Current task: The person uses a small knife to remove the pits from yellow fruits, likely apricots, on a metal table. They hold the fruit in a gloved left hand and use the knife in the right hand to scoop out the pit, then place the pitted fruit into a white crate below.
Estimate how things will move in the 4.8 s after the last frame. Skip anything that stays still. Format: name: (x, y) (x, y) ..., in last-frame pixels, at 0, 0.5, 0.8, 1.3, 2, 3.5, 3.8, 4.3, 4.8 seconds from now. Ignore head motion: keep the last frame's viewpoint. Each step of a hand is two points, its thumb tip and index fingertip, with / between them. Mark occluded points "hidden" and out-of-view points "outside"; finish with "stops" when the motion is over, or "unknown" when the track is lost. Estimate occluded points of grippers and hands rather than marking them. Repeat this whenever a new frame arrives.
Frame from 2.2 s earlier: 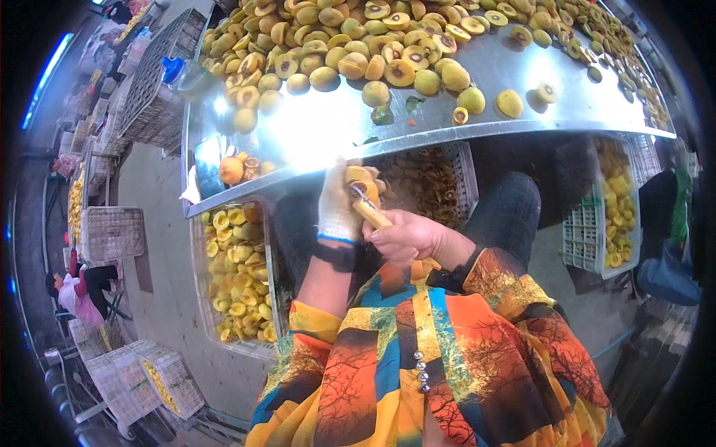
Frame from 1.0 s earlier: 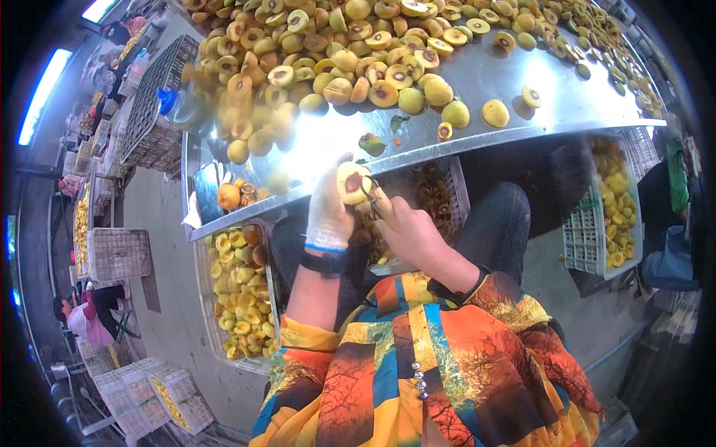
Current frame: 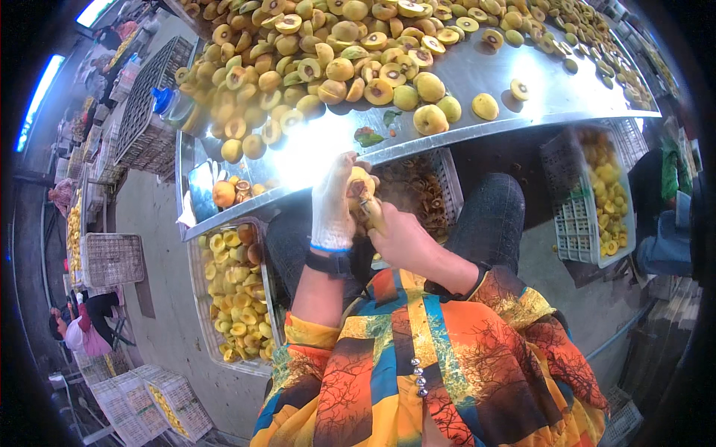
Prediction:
wooden-handled pitting knife: (370, 208) (365, 215) (371, 206) (372, 218) (356, 99) (354, 116) (356, 118) (356, 171) (372, 138)
yellow fruit half: (359, 184) (363, 191) (264, 225) hidden hidden hidden hidden hidden hidden
yellow fruit half: hidden hidden hidden hidden hidden (333, 149) (342, 160) (331, 159) (351, 154)
left hand: (343, 158)/(357, 163) (343, 160)/(360, 170) (249, 206)/(262, 204) (292, 150)/(280, 135) (316, 150)/(302, 140) (302, 142)/(342, 140) (305, 142)/(332, 133) (298, 147)/(326, 143) (315, 147)/(341, 138)
right hand: (373, 232)/(383, 221) (366, 249)/(368, 246) (376, 248)/(379, 245) (378, 234)/(388, 225) (368, 115)/(364, 92) (343, 144)/(348, 130) (344, 140)/(360, 127) (356, 187)/(375, 178) (348, 159)/(357, 150)

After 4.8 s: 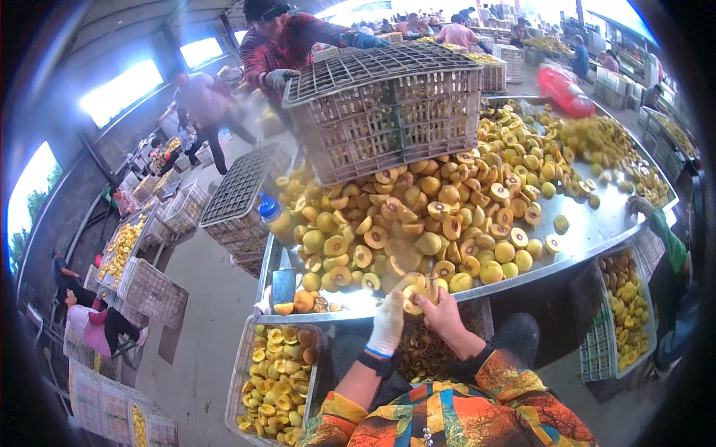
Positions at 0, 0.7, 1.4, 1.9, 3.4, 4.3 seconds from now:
wooden-handled pitting knife: (432, 287) (397, 281) (391, 331) (385, 329) hidden hidden
yellow fruit half: (415, 297) (377, 306) (380, 320) (380, 316) hidden hidden
left hand: (393, 289)/(410, 284) (347, 289)/(377, 293) (357, 290)/(383, 306) (368, 294)/(380, 302) (375, 282)/(366, 267) (405, 302)/(419, 302)
right hand: (413, 300)/(419, 294) (398, 298)/(410, 296) (391, 345)/(403, 340) (381, 345)/(387, 342) (425, 356)/(433, 348) (416, 327)/(426, 312)

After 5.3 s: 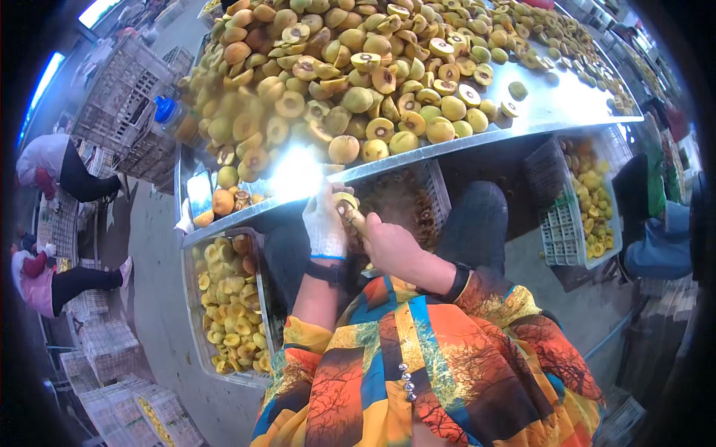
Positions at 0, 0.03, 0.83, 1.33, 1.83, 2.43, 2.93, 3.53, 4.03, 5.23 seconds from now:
wooden-handled pitting knife: (355, 218) (354, 218) (344, 207) (341, 218) (343, 226) (345, 230) (375, 236) hidden hidden (349, 205)
yellow fruit half: (345, 205) (344, 205) (324, 199) (331, 203) (334, 206) (340, 210) (217, 255) hidden hidden hidden
yellow fruit half: (331, 169) (331, 169) (331, 169) (331, 169) (331, 169) (331, 169) (331, 169) (332, 162) (332, 157) (337, 190)
left hand: (322, 180)/(339, 186) (321, 180)/(338, 186) (290, 189)/(315, 179) (305, 181)/(328, 185) (316, 182)/(330, 189) (327, 184)/(338, 193) (228, 245)/(221, 245) (310, 159)/(294, 148) (332, 159)/(317, 147) (318, 177)/(334, 178)
right hand: (367, 239)/(373, 231) (366, 238)/(372, 230) (338, 224)/(357, 219) (347, 241)/(358, 231) (344, 247)/(353, 236) (347, 256)/(349, 254) (381, 252)/(385, 240) (370, 208)/(380, 195) (377, 194)/(387, 180) (362, 229)/(367, 219)

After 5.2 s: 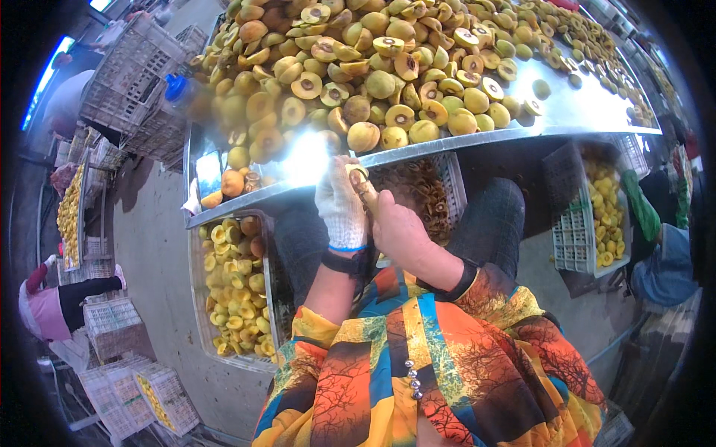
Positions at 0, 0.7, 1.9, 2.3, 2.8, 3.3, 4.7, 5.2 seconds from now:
wooden-handled pitting knife: (366, 192) (364, 204) (365, 207) (371, 215) (398, 184) (382, 173) (357, 208) (354, 216)
yellow fruit half: (356, 177) (360, 185) (330, 192) hidden hidden hidden hidden hidden
yellow fruit half: hidden hidden hidden hidden (335, 140) (347, 190) stops
left hand: (335, 161)/(352, 163) (350, 160)/(360, 169) (314, 167)/(333, 177) (278, 179)/(258, 173) (336, 139)/(336, 134) (323, 172)/(345, 171) (317, 175)/(337, 171) (325, 168)/(344, 170)
right hand: (377, 218)/(383, 209) (371, 229)/(378, 220) (364, 237)/(361, 233) (374, 235)/(383, 221) (380, 206)/(392, 175) (372, 195)/(386, 178) (363, 232)/(375, 224) (352, 233)/(360, 222)

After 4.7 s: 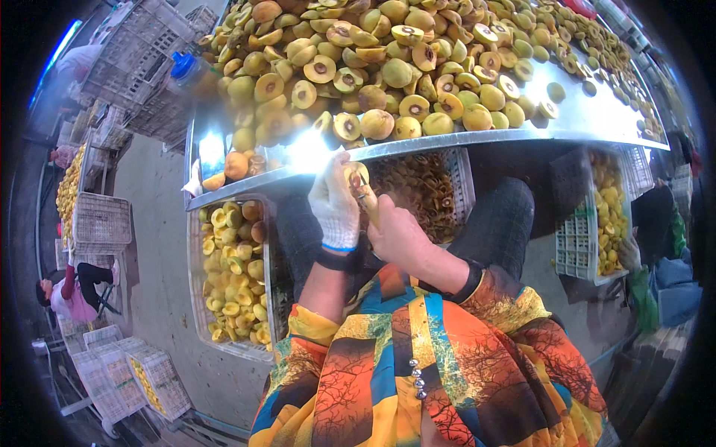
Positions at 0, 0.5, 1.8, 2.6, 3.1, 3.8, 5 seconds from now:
wooden-handled pitting knife: (366, 198) (363, 205) (377, 200) (404, 171) (392, 178) (378, 198) (359, 209)
yellow fruit half: (322, 123) (322, 123) (322, 123) (373, 184) (360, 193) (358, 190) (354, 195)
left hand: (328, 160)/(348, 158) (336, 154)/(355, 157) (308, 149)/(295, 132) (350, 194)/(360, 169) (340, 176)/(360, 180) (335, 174)/(350, 172) (343, 163)/(357, 173)
right hand: (371, 223)/(383, 216) (360, 223)/(368, 213) (380, 224)/(391, 213) (385, 187)/(383, 188) (380, 198)/(393, 182) (380, 216)/(395, 207) (373, 233)/(373, 226)

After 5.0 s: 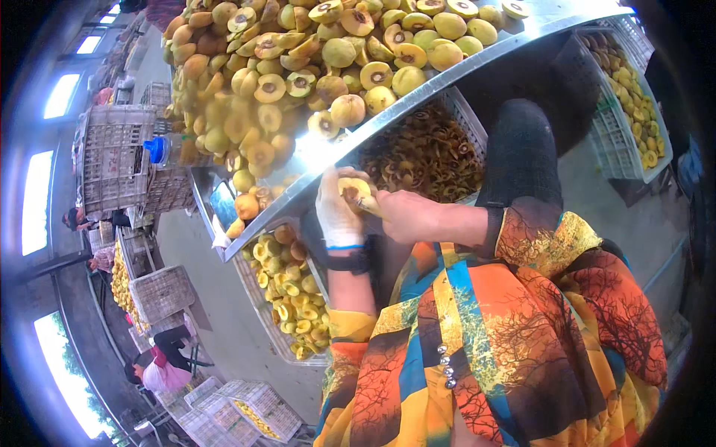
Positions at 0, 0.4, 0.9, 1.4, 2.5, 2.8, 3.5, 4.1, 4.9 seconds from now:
wooden-handled pitting knife: (366, 202) (367, 201) (363, 202) (365, 192) (371, 155) (397, 170) (376, 138) (374, 175) (373, 191)
yellow fruit half: (355, 191) (352, 184) (340, 182) (343, 185) (362, 194) (252, 254) hidden hidden hidden
yellow fruit half: (323, 125) (323, 125) (323, 125) (323, 125) (323, 125) (323, 125) (349, 151) (352, 176) (358, 179)
left hand: (329, 167)/(348, 169) (321, 170)/(340, 167) (310, 169)/(332, 164) (296, 182)/(325, 170) (355, 206)/(344, 185) (262, 240)/(255, 241) (336, 153)/(324, 143) (320, 175)/(333, 160) (318, 170)/(342, 162)
right hand: (388, 220)/(388, 212) (379, 221)/(378, 210) (374, 228)/(372, 226) (373, 215)/(378, 200) (386, 172)/(394, 164) (414, 181)/(416, 169) (370, 159)/(373, 144) (387, 192)/(399, 174) (392, 208)/(399, 197)

